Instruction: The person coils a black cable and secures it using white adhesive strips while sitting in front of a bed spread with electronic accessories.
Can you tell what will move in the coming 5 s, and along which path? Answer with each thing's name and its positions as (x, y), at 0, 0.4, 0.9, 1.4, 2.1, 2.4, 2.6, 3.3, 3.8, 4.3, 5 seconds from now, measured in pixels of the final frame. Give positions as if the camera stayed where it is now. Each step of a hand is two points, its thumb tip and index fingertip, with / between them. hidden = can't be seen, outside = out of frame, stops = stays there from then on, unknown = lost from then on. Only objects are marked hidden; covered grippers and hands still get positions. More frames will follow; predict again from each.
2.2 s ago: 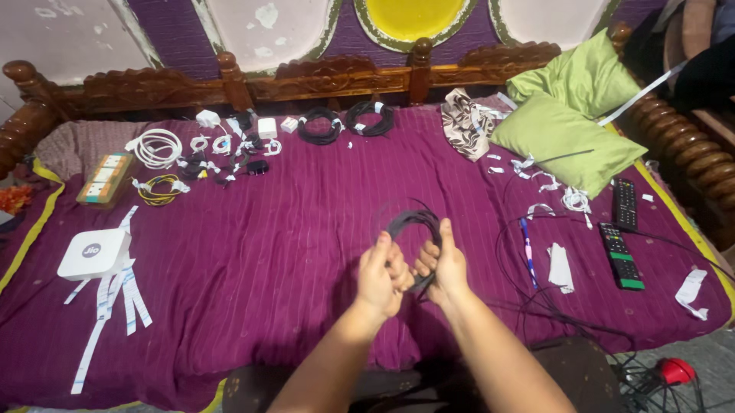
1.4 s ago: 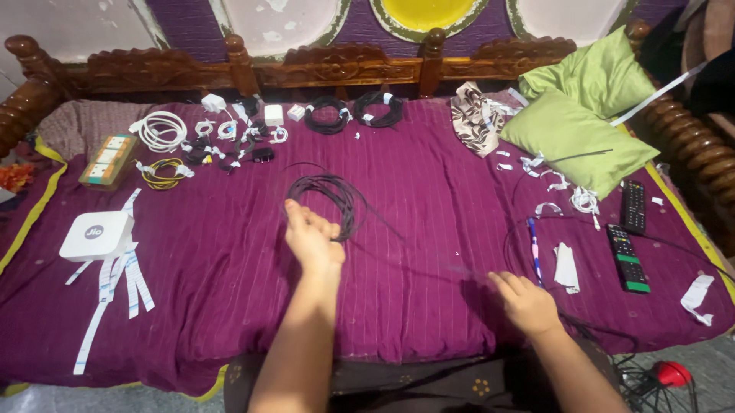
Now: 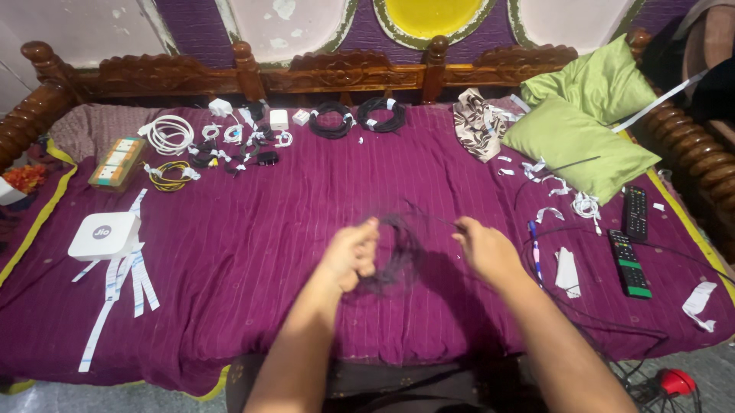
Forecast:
long black cable coil: (385, 252) (309, 207) (364, 214) (410, 246) (412, 269) (410, 271) (416, 268) (404, 277) (385, 246) (343, 208) (408, 228)
left hand: (371, 222)/(372, 239) (278, 192)/(288, 202) (371, 211)/(373, 217) (383, 225)/(404, 250) (402, 263)/(407, 256) (399, 256)/(405, 246) (412, 253)/(408, 252) (398, 253)/(386, 264) (367, 219)/(369, 232) (313, 198)/(324, 210) (407, 229)/(404, 238)
right hand: (457, 238)/(464, 226) (498, 288)/(484, 267) (432, 291)/(413, 291) (437, 208)/(427, 204) (429, 260)/(420, 231) (426, 273)/(418, 260) (427, 249)/(423, 252) (514, 190)/(514, 188) (476, 233)/(475, 219) (473, 275)/(459, 257) (437, 255)/(424, 242)

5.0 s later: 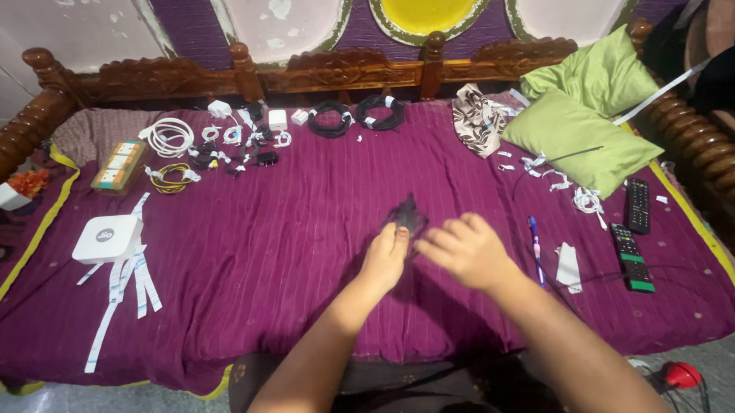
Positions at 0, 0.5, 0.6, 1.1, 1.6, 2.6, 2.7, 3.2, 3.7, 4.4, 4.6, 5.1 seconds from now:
long black cable coil: (405, 226) (414, 262) (405, 249) (351, 222) (335, 211) (427, 270) (419, 264) (327, 203) (367, 218) (429, 270) (401, 239) (289, 209)
left hand: (404, 227)/(402, 236) (406, 238)/(406, 254) (385, 224)/(389, 241) (330, 210)/(336, 222) (335, 208)/(338, 214) (423, 253)/(422, 261) (403, 239)/(404, 247) (308, 193)/(314, 202) (390, 222)/(374, 222) (423, 252)/(423, 259) (384, 222)/(387, 227) (269, 198)/(276, 200)
right hand: (433, 253)/(420, 240) (448, 219)/(451, 213) (450, 223)/(449, 214) (442, 280)/(430, 250) (417, 312)/(410, 294) (459, 212)/(457, 205) (480, 210)/(477, 200) (450, 274)/(440, 259) (409, 278)/(416, 278) (448, 214)/(449, 209) (459, 220)/(467, 225) (474, 256)/(474, 249)

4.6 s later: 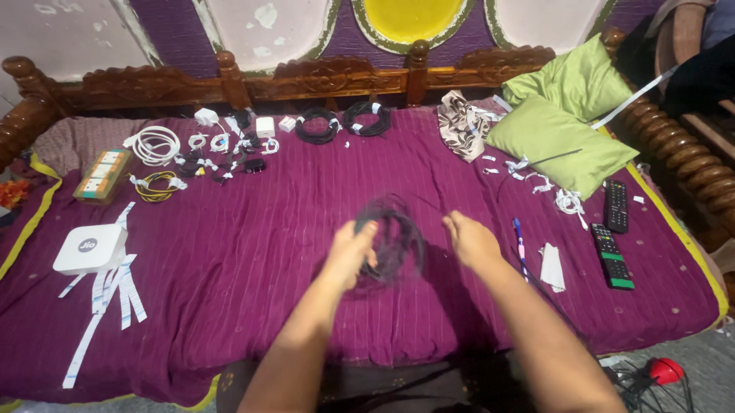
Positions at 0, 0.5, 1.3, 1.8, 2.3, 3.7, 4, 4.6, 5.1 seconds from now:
long black cable coil: (388, 241) (276, 213) (328, 249) (385, 266) (391, 258) (401, 245) (397, 257) (407, 276) (422, 251)
left hand: (372, 225)/(374, 229) (255, 203)/(262, 205) (339, 226)/(323, 230) (388, 270)/(386, 265) (379, 235)/(381, 228) (385, 244)/(390, 240) (387, 240)/(396, 242) (378, 230)/(422, 280) (413, 231)/(406, 246)
right hand: (445, 220)/(453, 225) (461, 255)/(461, 249) (484, 190)/(531, 159) (401, 270)/(390, 242) (408, 259)/(411, 262) (425, 223)/(433, 250) (411, 233)/(415, 249) (412, 266)/(414, 269) (457, 234)/(443, 246)

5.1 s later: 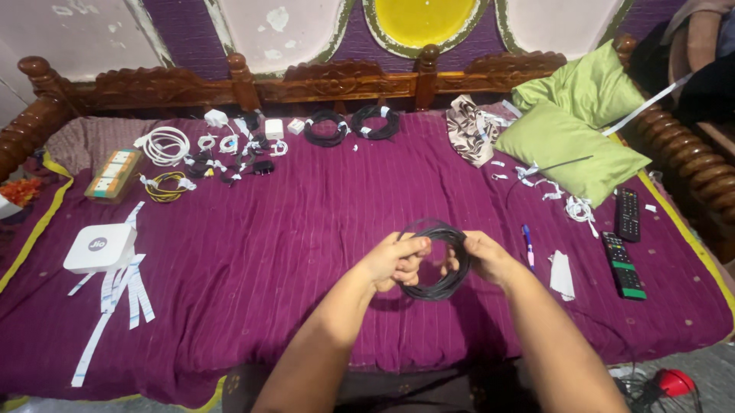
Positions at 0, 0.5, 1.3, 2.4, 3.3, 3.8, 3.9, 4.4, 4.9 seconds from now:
long black cable coil: (433, 260) (425, 269) (439, 263) (439, 234) (417, 256) (418, 249) (418, 251) (418, 252) (347, 213)
left hand: (424, 240)/(417, 255) (411, 249)/(404, 262) (443, 240)/(430, 256) (379, 220)/(408, 212) (396, 230)/(389, 253) (400, 248)/(411, 243) (405, 246)/(412, 252) (385, 226)/(392, 254) (321, 199)/(335, 211)
right hand: (469, 245)/(453, 256) (459, 250)/(461, 269) (449, 239)/(440, 243) (469, 219)/(476, 233) (439, 237)/(443, 248) (445, 221)/(447, 238) (446, 218)/(449, 239) (437, 233)/(431, 236) (478, 272)/(476, 264)

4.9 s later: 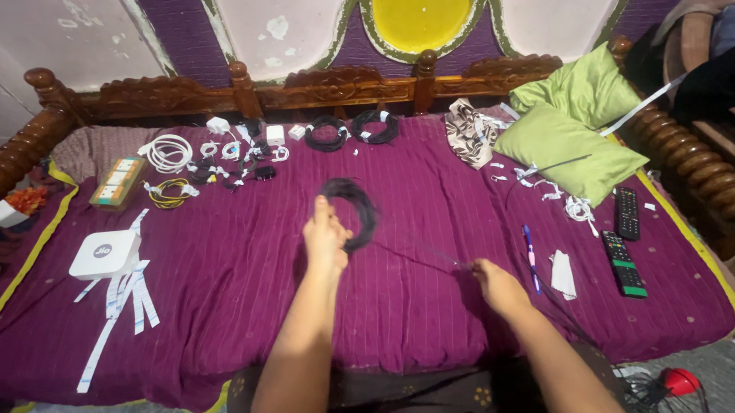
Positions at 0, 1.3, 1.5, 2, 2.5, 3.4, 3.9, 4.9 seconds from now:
long black cable coil: (346, 215) (420, 267) (359, 226) (373, 223) (395, 235) (415, 263) (388, 245) (415, 267)
left hand: (320, 201)/(334, 213) (404, 248)/(407, 259) (325, 206)/(347, 222) (367, 208)/(371, 221) (406, 236)/(405, 243) (401, 250)/(398, 256) (347, 231)/(357, 243) (394, 245)/(384, 256)
right hand: (478, 273)/(475, 265) (489, 208)/(484, 196) (519, 226)/(514, 212) (443, 293)/(430, 281) (427, 276)/(425, 268) (465, 218)/(468, 212) (505, 226)/(496, 214) (432, 232)/(431, 217)

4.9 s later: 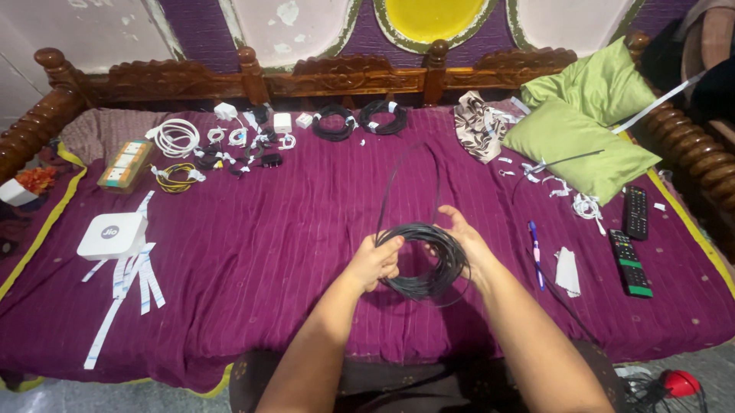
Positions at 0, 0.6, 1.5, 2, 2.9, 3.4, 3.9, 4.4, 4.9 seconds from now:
long black cable coil: (420, 260) (412, 258) (398, 250) (355, 257) (404, 248) (409, 241) (403, 233) (362, 231) (380, 216)
left hand: (400, 238)/(390, 248) (396, 227)/(391, 240) (396, 230)/(394, 238) (356, 241)/(346, 223) (371, 228)/(370, 232) (375, 230)/(376, 236) (385, 231)/(382, 220) (343, 221)/(342, 216) (337, 209)/(343, 232)
right hand: (439, 226)/(437, 212) (443, 286)/(431, 246) (444, 233)/(440, 231) (575, 153)/(562, 162) (411, 266)/(407, 254) (408, 253)/(414, 243) (397, 257)/(396, 248) (445, 260)/(444, 251) (505, 227)/(507, 231)

